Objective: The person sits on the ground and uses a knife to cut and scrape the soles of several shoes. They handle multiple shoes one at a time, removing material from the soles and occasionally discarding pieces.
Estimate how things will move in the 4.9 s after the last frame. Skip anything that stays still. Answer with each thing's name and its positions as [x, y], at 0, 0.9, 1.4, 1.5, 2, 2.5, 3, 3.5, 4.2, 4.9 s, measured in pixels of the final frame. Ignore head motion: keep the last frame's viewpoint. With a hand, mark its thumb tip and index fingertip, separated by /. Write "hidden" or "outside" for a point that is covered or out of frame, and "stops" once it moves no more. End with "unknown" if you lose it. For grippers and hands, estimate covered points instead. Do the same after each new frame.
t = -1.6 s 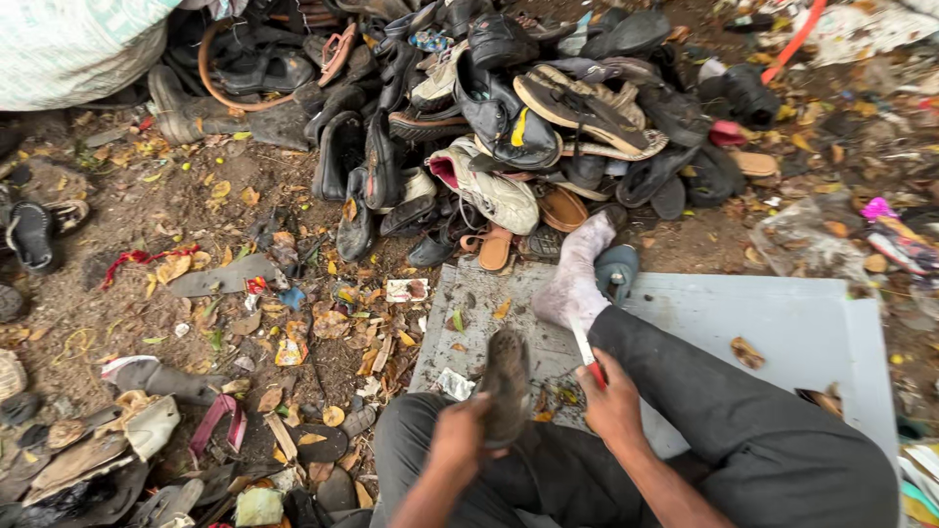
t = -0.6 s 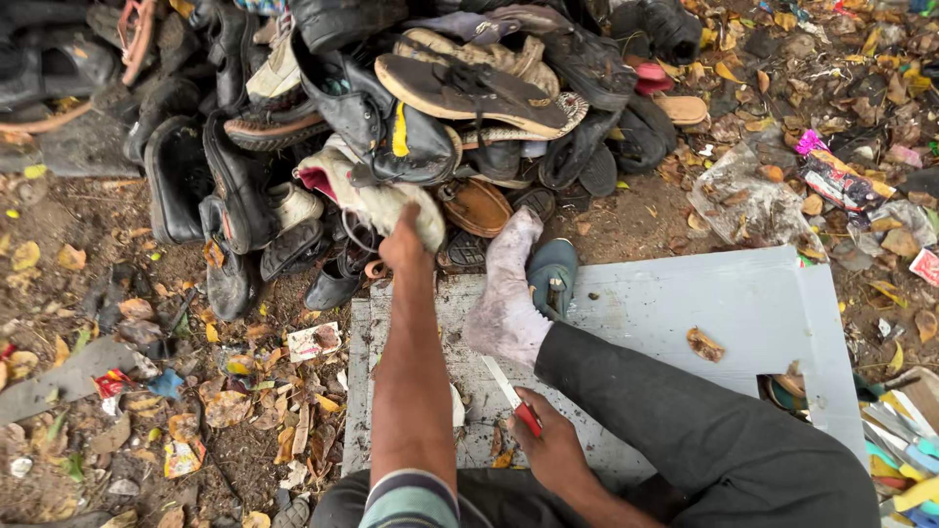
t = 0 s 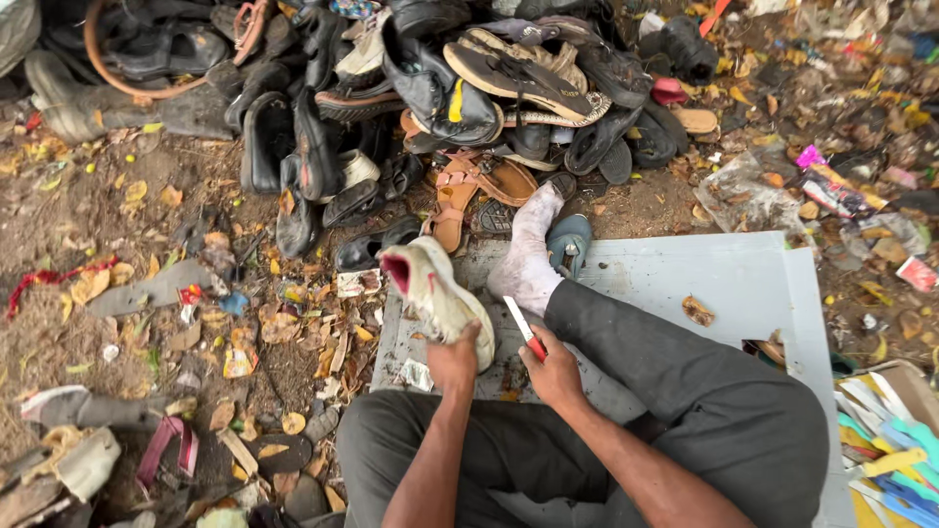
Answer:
red-handled knife: [525, 329] [528, 321] [529, 316] [527, 313] [522, 319] [529, 324] [534, 324] [494, 271] [514, 290] [592, 244]
white sneaker with red logo: [437, 298] [458, 308] [464, 298] [464, 294] [519, 367] [481, 349] [476, 338] [490, 339] [514, 346] [533, 278]
left hand: [476, 327]/[450, 339] [490, 343]/[470, 347] [497, 344]/[498, 327] [499, 350]/[499, 331] [456, 309]/[461, 317] [445, 328]/[419, 314] [447, 313]/[406, 328] [465, 318]/[434, 318] [506, 330]/[464, 310] [508, 333]/[484, 280]
right hand: [524, 350]/[534, 329] [506, 328]/[505, 312] [493, 338]/[514, 290] [490, 352]/[514, 286] [525, 390]/[528, 312] [527, 366]/[533, 325] [518, 372]/[543, 330] [483, 319]/[509, 290] [511, 310]/[527, 288] [564, 263]/[584, 239]

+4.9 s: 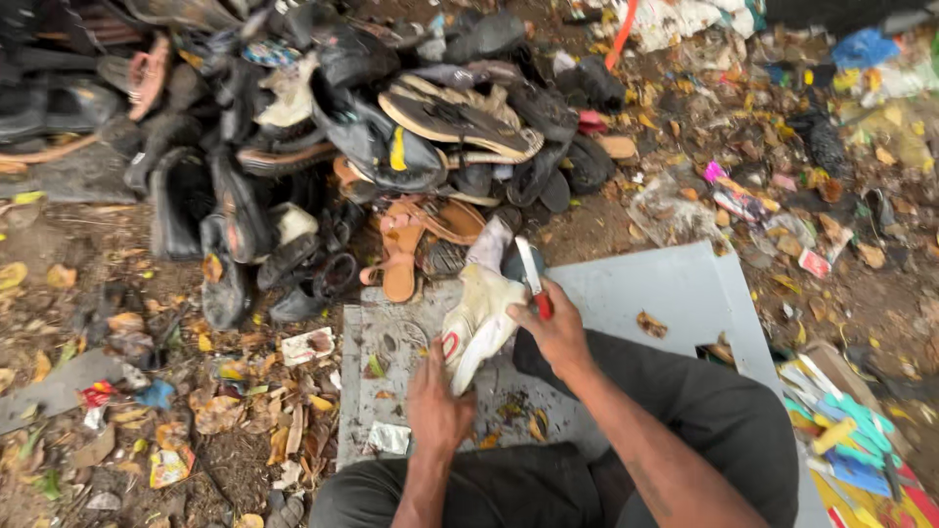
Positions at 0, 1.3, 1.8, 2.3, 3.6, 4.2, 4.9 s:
red-handled knife: [534, 280] hidden hidden [880, 402] [695, 288] [651, 295] [626, 307]
white sneaker with red logo: [481, 323] outside outside outside hidden hidden hidden
right hand: [510, 304]/[525, 275] outside outside [864, 411]/[865, 407] [684, 325]/[693, 300] [655, 326]/[662, 298] [628, 322]/[629, 302]

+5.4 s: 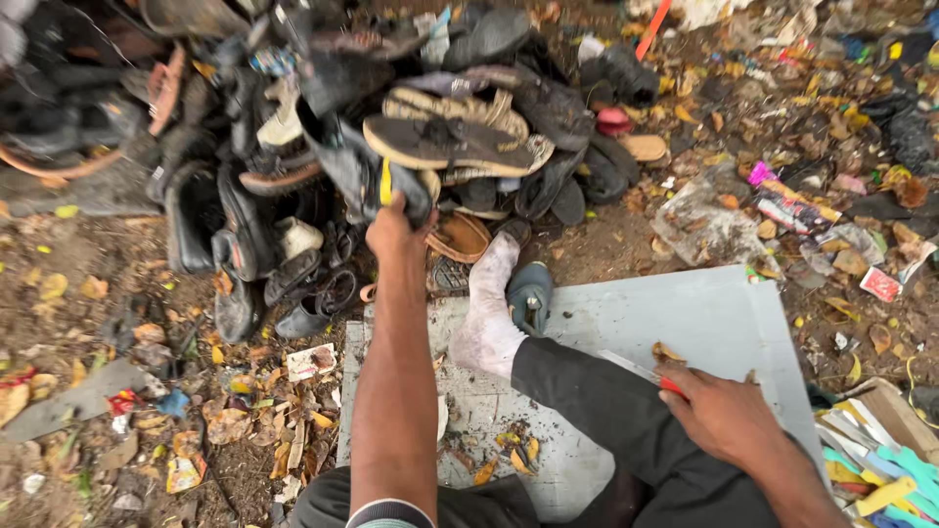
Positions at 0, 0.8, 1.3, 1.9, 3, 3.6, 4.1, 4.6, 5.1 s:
red-handled knife: [646, 374] [663, 388] [672, 482] [469, 488] [466, 406] [467, 415] [485, 439] [511, 470] [535, 473]
black leather shoe with yellow patch: [367, 166] [446, 392] [432, 389] [436, 400] [443, 376] [445, 376] [465, 388] [493, 397] [519, 401]
left hand: [397, 192]/[403, 196] [411, 418]/[408, 389] [436, 426]/[426, 413] [425, 444]/[413, 420] [443, 427]/[443, 422] [450, 415]/[443, 413] [476, 426]/[471, 421] [508, 424]/[508, 431] [522, 410]/[525, 403]
right hand: [668, 395]/[666, 370] [691, 415]/[688, 387] [666, 496]/[666, 459] [486, 503]/[485, 485] [501, 444]/[494, 424] [482, 425]/[482, 421] [492, 452]/[490, 447] [519, 481]/[521, 477] [536, 467]/[532, 477]

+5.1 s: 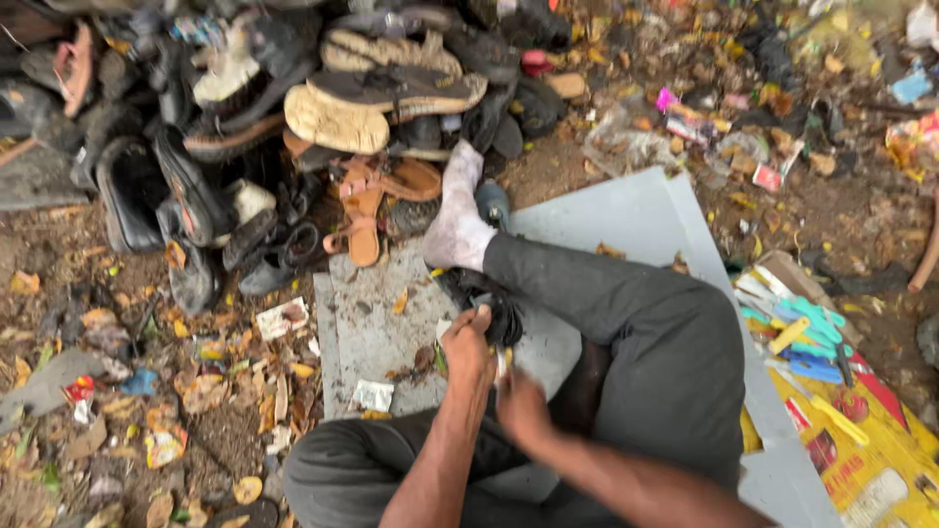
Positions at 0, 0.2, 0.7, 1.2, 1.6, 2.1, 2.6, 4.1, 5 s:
red-handled knife: [503, 365] [501, 346] [500, 367] [477, 314] [486, 367] [539, 333] [597, 295] [458, 312] [429, 314]
black leather shoe with yellow patch: [481, 304] [485, 299] [487, 304] [477, 308] [478, 316] [484, 309] [456, 332] [391, 328] [387, 328]
left hand: [485, 310]/[486, 305] [488, 300]/[492, 301] [498, 326]/[500, 332] [484, 399]/[491, 392] [493, 402]/[493, 393] [478, 370]/[483, 348] [505, 354]/[503, 346] [435, 272]/[426, 289] [398, 283]/[398, 294]
right hand: [503, 359]/[502, 370] [496, 364]/[496, 374] [498, 390]/[495, 389] [497, 329]/[505, 322] [493, 365]/[504, 367] [361, 490]/[362, 480] [584, 321]/[572, 313] [465, 316]/[463, 314] [436, 320]/[435, 320]

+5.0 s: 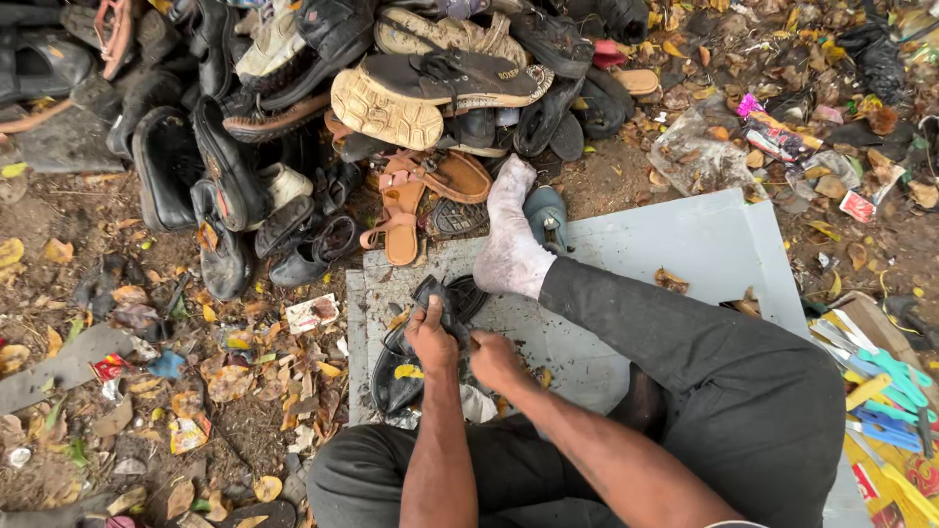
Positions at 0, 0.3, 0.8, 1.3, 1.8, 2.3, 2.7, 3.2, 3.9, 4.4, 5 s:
red-handled knife: [465, 336] [474, 360] [480, 351] [486, 342] [480, 402] [490, 400] [498, 368] [506, 386] [518, 414] [507, 363] [479, 318]
black leather shoe with yellow patch: [420, 346] [425, 350] [442, 348] [451, 340] [459, 335] [460, 327] [461, 328] [453, 323] [460, 328] [469, 332] [430, 330]
left hand: [435, 299]/[434, 311] [428, 300]/[430, 311] [485, 331]/[468, 319] [470, 319]/[455, 306] [459, 311]/[454, 312] [489, 359]/[444, 309] [490, 329]/[440, 311] [457, 319]/[444, 322] [442, 317]/[455, 326] [434, 326]/[450, 319] [418, 338]/[409, 349]
right hand: [472, 344]/[470, 342] [483, 377]/[479, 370] [492, 367]/[488, 362] [489, 351]/[487, 352] [484, 403]/[486, 403] [496, 408]/[494, 402] [502, 370]/[499, 367] [508, 409]/[503, 407] [525, 431]/[529, 427] [506, 396]/[508, 400] [495, 333]/[488, 313]

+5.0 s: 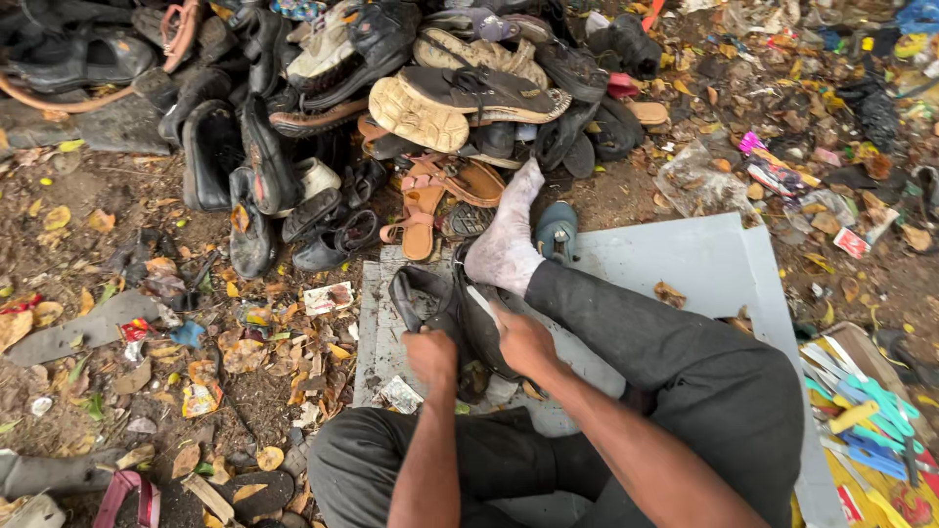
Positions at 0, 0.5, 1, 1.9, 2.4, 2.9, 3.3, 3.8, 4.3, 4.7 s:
red-handled knife: [486, 307] [466, 307] [486, 354] [533, 354] [528, 337] [533, 323] [504, 316] [500, 323] [512, 328] [512, 335]
black leather shoe with yellow patch: [437, 318] [428, 320] [430, 340] [249, 435] hidden hidden hidden hidden hidden hidden
black leather shoe's sole: [481, 305] [481, 305] [481, 305] [481, 305] [481, 305] [438, 353] hidden hidden hidden hidden
small black strap shoe: [336, 242] [336, 242] [336, 242] [336, 242] [336, 242] [336, 242] [336, 242] [339, 235] [409, 308] [457, 312]
left hand: [425, 325]/[415, 336] [427, 317]/[411, 339] [417, 337]/[409, 356] [359, 367]/[365, 380] [476, 345]/[455, 358] [388, 382]/[405, 375] [289, 264]/[290, 268] [383, 238]/[377, 246] [435, 336]/[419, 343] [458, 342]/[450, 337]
right hand: [501, 321]/[494, 303] [491, 339]/[480, 307] [522, 381]/[500, 349] [549, 365]/[536, 347] [545, 354]/[536, 333] [551, 345]/[546, 319] [526, 338]/[521, 316] [521, 339]/[513, 317] [533, 350]/[526, 325] [538, 365]/[530, 338]

